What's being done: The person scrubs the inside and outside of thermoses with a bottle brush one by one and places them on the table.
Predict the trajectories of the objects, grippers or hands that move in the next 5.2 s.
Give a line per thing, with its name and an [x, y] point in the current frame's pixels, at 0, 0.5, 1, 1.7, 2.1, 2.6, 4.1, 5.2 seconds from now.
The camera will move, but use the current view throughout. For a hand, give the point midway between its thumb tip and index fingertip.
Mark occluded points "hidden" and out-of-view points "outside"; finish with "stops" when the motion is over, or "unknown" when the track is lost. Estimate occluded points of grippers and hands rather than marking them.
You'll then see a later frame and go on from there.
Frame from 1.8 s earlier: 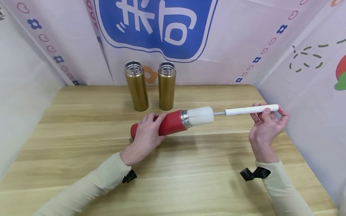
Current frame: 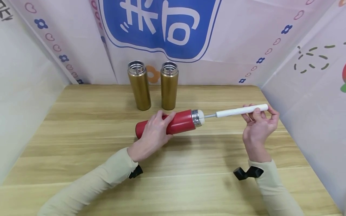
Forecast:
red thermos: [168, 124] [168, 124] [168, 124] [178, 124] [171, 125] [168, 125] [177, 125] [167, 126]
white sponge bottle brush: [221, 114] [230, 113] [216, 114] [212, 115] [212, 116] [227, 113] [209, 116] [226, 114]
left hand: [171, 125] [171, 124] [172, 124] [181, 124] [174, 125] [171, 126] [179, 126] [170, 127]
right hand: [256, 105] [265, 105] [250, 107] [226, 109] [246, 106] [261, 105] [223, 110] [259, 107]

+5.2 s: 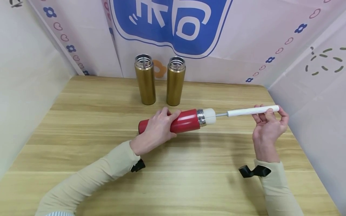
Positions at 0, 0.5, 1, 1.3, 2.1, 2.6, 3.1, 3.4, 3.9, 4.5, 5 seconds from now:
red thermos: [172, 122] [171, 122] [178, 124] [179, 123] [171, 123] [169, 124] [171, 123] [171, 123] [182, 123] [173, 125] [171, 126]
white sponge bottle brush: [232, 113] [224, 114] [212, 117] [213, 115] [219, 114] [230, 113] [221, 114] [217, 115] [215, 115] [218, 117] [228, 115]
left hand: [175, 123] [175, 123] [181, 124] [182, 123] [175, 124] [173, 125] [174, 124] [175, 124] [185, 124] [176, 126] [174, 126]
right hand: [267, 107] [259, 109] [242, 109] [227, 110] [253, 107] [265, 106] [256, 109] [253, 109] [230, 108] [251, 109] [261, 108]

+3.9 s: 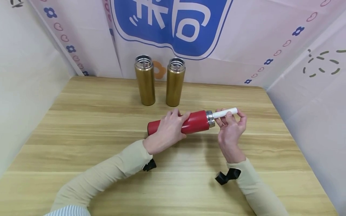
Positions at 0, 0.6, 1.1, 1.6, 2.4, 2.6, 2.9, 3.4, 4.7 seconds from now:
red thermos: [181, 124] [173, 126] [171, 126] [171, 124] [178, 125] [179, 125] [168, 124] [168, 124] [170, 125]
white sponge bottle brush: [214, 115] [217, 117] [227, 115] [222, 115] [212, 117] [211, 115] [210, 117] [224, 114] [214, 116]
left hand: [184, 125] [175, 127] [174, 127] [175, 125] [181, 126] [181, 126] [173, 126] [171, 126] [175, 125]
right hand: [229, 109] [250, 110] [260, 108] [257, 110] [229, 109] [226, 109] [242, 108] [257, 108] [247, 107]

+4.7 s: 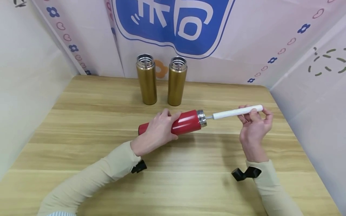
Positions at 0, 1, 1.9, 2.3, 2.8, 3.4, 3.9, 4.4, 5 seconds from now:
red thermos: [172, 124] [173, 121] [172, 123] [170, 123] [155, 122] [160, 123] [164, 124] [165, 126] [167, 125]
white sponge bottle brush: [216, 116] [217, 113] [220, 113] [231, 111] [251, 111] [232, 113] [232, 109] [233, 106] [235, 104]
left hand: [176, 125] [178, 123] [174, 124] [173, 124] [160, 122] [163, 125] [164, 125] [166, 126] [168, 127]
right hand: [250, 106] [250, 106] [255, 105] [267, 104] [284, 110] [264, 102] [266, 102] stops

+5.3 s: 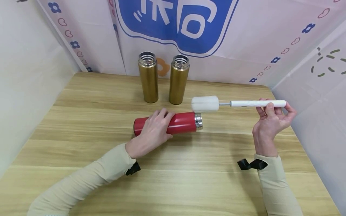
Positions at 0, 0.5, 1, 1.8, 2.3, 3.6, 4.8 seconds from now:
red thermos: [168, 124] [169, 123] [167, 121] [164, 120] [165, 119] [180, 119] [174, 116]
white sponge bottle brush: [237, 104] [238, 104] [236, 109] [237, 114] [239, 115] [214, 114] [207, 138]
left hand: [169, 125] [170, 124] [169, 122] [166, 121] [166, 120] [174, 113] [169, 112]
right hand: [271, 101] [271, 102] [270, 104] [270, 105] [271, 106] [239, 115] [233, 128]

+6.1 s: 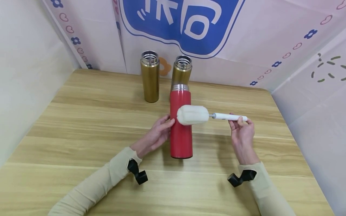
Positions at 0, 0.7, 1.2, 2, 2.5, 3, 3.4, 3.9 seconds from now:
red thermos: [181, 122] [183, 126] [184, 126] [178, 120] [175, 118] [174, 117] [174, 117] [176, 119]
white sponge bottle brush: [212, 116] [216, 101] [215, 102] [209, 121] [206, 132] [206, 137] [204, 139] [204, 134]
left hand: [173, 116] [179, 122] [177, 120] [172, 115] [170, 113] [169, 112] [169, 114] [169, 115]
right hand: [237, 117] [241, 108] [240, 110] [234, 121] [232, 127] [232, 129] [229, 131] [229, 127]

